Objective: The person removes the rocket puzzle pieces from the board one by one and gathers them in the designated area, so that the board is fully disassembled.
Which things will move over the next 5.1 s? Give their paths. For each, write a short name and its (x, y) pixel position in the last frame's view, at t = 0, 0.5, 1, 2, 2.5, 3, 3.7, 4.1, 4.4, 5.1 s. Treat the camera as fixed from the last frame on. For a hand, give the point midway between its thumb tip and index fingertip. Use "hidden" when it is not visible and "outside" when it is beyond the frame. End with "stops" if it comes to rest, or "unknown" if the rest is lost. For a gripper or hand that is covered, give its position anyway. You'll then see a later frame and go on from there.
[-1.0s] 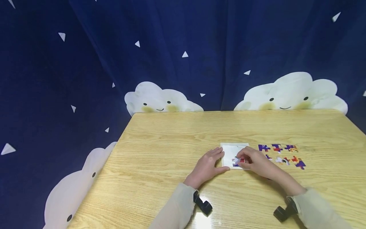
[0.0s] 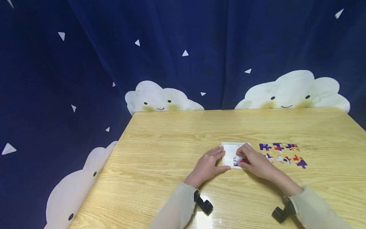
white and purple puzzle piece: (237, 161) (238, 161) (238, 161) (247, 163) (259, 167) (269, 170) (283, 172) (291, 174) stops
right hand: (239, 159) (240, 159) (241, 159) (249, 160) (260, 163) (271, 165) (286, 167) (293, 169) stops

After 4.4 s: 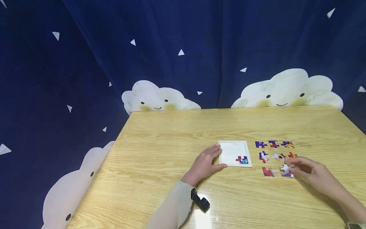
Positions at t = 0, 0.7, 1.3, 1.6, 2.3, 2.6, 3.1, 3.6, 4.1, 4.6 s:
right hand: (289, 166) (287, 166) (287, 166) (280, 164) (256, 161) (248, 160) (243, 159) (243, 160) (244, 160) (246, 157)

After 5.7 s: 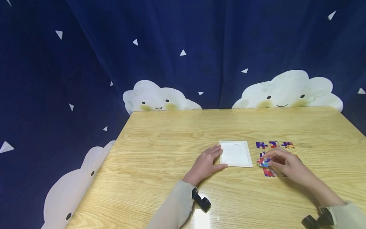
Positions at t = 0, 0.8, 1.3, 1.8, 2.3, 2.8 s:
red and blue puzzle piece: (264, 163) (285, 168) (295, 170) (302, 171) stops
right hand: (266, 160) (287, 163) (297, 166) (303, 167) stops

